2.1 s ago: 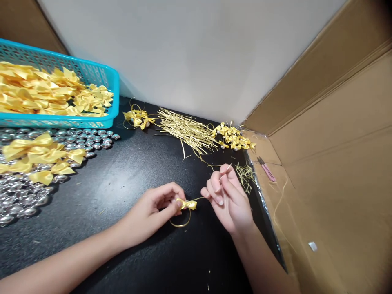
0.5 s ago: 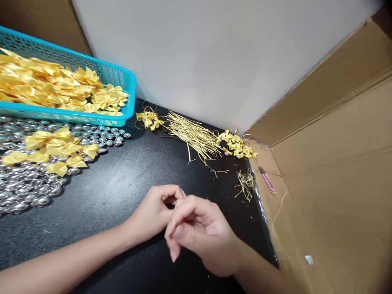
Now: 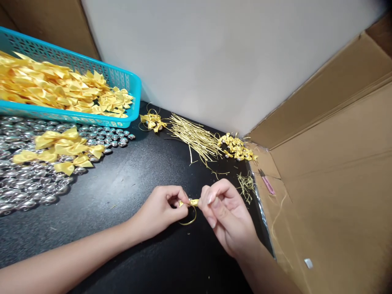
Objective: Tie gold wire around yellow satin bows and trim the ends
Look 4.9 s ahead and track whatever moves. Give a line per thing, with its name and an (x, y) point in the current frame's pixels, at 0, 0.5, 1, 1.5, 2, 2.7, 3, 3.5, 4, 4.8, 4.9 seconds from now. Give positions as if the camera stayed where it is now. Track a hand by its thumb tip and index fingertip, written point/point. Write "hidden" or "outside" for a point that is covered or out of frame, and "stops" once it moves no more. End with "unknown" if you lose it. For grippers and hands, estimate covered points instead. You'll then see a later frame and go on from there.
pink thread snips: (267, 182) (267, 182) (267, 182) (267, 182) (267, 182) (267, 182) (267, 182) (267, 182) (267, 182) (263, 174) (265, 173)
thin curved gold wire: hidden (204, 193) (202, 193) (200, 194) (197, 194) (202, 192) (203, 183) (204, 189) (199, 186) (189, 184) (189, 184)
left hand: (186, 212)/(186, 212) (187, 210)/(190, 208) (190, 204)/(190, 201) (190, 207)/(192, 209) (184, 210)/(186, 212) (186, 208)/(187, 209) (189, 208)/(188, 204) (187, 208)/(186, 209) (185, 203)/(183, 205) (192, 202)/(188, 199) (191, 201)/(189, 198)
right hand: (211, 198)/(210, 206) (220, 176)/(222, 177) (215, 170)/(216, 171) (203, 166)/(202, 173) (213, 167)/(219, 174) (220, 164)/(226, 169) (220, 159)/(226, 160) (224, 160)/(230, 163) (200, 168)/(197, 172) (264, 175)/(263, 178) (269, 174)/(267, 176)

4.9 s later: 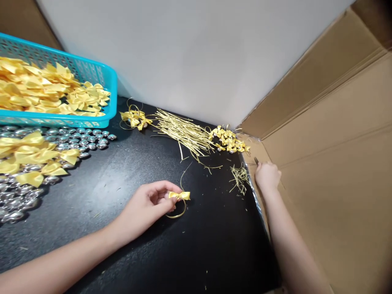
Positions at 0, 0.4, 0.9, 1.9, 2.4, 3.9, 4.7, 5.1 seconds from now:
pink thread snips: (257, 163) (201, 186) (196, 198) (196, 196) (194, 197) (209, 180) stops
right hand: (261, 164)/(260, 166) (210, 185)/(206, 192) (194, 200)/(197, 207) (194, 197)/(195, 205) (192, 199)/(192, 205) (189, 198)/(187, 200) (191, 204)/(190, 202) (194, 202)/(193, 205)

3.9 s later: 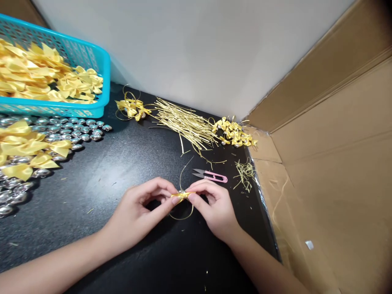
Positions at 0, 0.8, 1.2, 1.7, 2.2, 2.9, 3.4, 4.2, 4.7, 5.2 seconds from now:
yellow satin bow with gold loop: (183, 195) (184, 194) (184, 197) (184, 197) (184, 200) (183, 199) (183, 199) (183, 202) (183, 217) (182, 219)
pink thread snips: (211, 176) (211, 176) (211, 176) (211, 176) (211, 176) (211, 176) (211, 176) (211, 176) (199, 207) (197, 208)
left hand: (178, 201)/(175, 200) (182, 200)/(182, 196) (181, 201)/(181, 200) (180, 199)/(180, 199) (181, 201)/(181, 203) (179, 198)/(182, 202) (180, 198)/(180, 200) (180, 195)/(180, 192) (181, 205)/(181, 205) (181, 206)/(182, 207)
right hand: (189, 195)/(186, 197) (191, 202)/(190, 200) (194, 200)/(193, 202) (189, 206)/(192, 205) (194, 198)/(194, 206) (192, 198)/(191, 204) (192, 197)/(191, 205) (211, 179)/(208, 174) (198, 212)/(198, 208) (197, 213)/(199, 210)

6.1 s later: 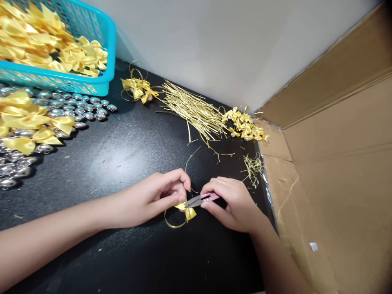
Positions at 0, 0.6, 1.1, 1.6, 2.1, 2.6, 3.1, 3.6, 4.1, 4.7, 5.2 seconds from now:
yellow satin bow with gold loop: (186, 210) (185, 210) (185, 210) (185, 209) (189, 192) (190, 177) (187, 175) (187, 174) stops
pink thread snips: (203, 198) (202, 199) (201, 200) (202, 198) (221, 166) (193, 202) (202, 185) (200, 183) (200, 182) stops
left hand: (187, 194)/(187, 196) (188, 195)/(186, 195) (188, 194)/(186, 197) (188, 196)/(186, 196) (189, 189)/(185, 186) (189, 181)/(181, 182) (185, 179)/(179, 173) stops
right hand: (201, 203)/(204, 200) (200, 203)/(202, 200) (199, 204)/(203, 201) (200, 203)/(204, 202) (219, 168)/(219, 166) (189, 206)/(188, 191) (201, 188)/(199, 177) (200, 186)/(200, 176) (201, 184)/(200, 174) (200, 183)/(199, 173) (201, 185)/(198, 177)

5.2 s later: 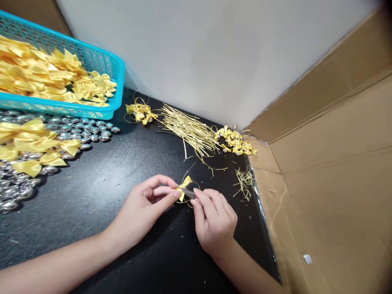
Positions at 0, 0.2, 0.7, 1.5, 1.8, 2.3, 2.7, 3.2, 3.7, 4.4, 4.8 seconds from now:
yellow satin bow with gold loop: (183, 187) (184, 187) (182, 190) (186, 185) (190, 183) (192, 181) (191, 185) (192, 191) (192, 190) (187, 181) (183, 176)
pink thread snips: (194, 196) (212, 189) (210, 181) (209, 180) (211, 184) stops
left hand: (183, 193)/(176, 191) (183, 192)/(176, 190) (164, 187)/(166, 183) (179, 185)/(176, 180) (185, 186)/(183, 181) (189, 183)/(185, 180) (189, 181)/(188, 178) (186, 185)/(188, 183) (183, 193)/(187, 180) (186, 171)/(179, 175) (186, 171)/(174, 179)
right hand: (197, 200)/(194, 192) (211, 191)/(209, 181) (209, 182)/(208, 177) (209, 183)/(204, 176) (202, 178)/(198, 179) (205, 178)/(198, 179) (217, 186)/(207, 201) (203, 192)/(207, 192) (198, 188)/(204, 183) (194, 173)/(195, 176) (189, 170)/(192, 172)

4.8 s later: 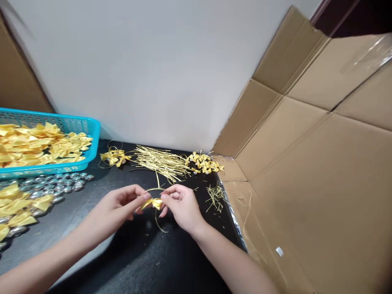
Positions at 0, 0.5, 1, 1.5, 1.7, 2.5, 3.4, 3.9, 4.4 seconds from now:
yellow satin bow with gold loop: (153, 203) (199, 153) hidden hidden hidden hidden hidden hidden hidden
left hand: (155, 198)/(146, 208) (139, 181)/(136, 183) (80, 192)/(79, 191) (133, 201)/(145, 193) (153, 177)/(164, 159) (152, 191)/(158, 175) (176, 191)/(184, 178) (160, 205)/(172, 182) (166, 197)/(175, 186)
right hand: (157, 196)/(162, 198) (198, 148)/(199, 149) (181, 157)/(183, 153) (197, 153)/(200, 149) (184, 178)/(187, 176) (187, 170)/(183, 170) (188, 188)/(183, 180) (191, 200)/(187, 185) (174, 225)/(173, 205)

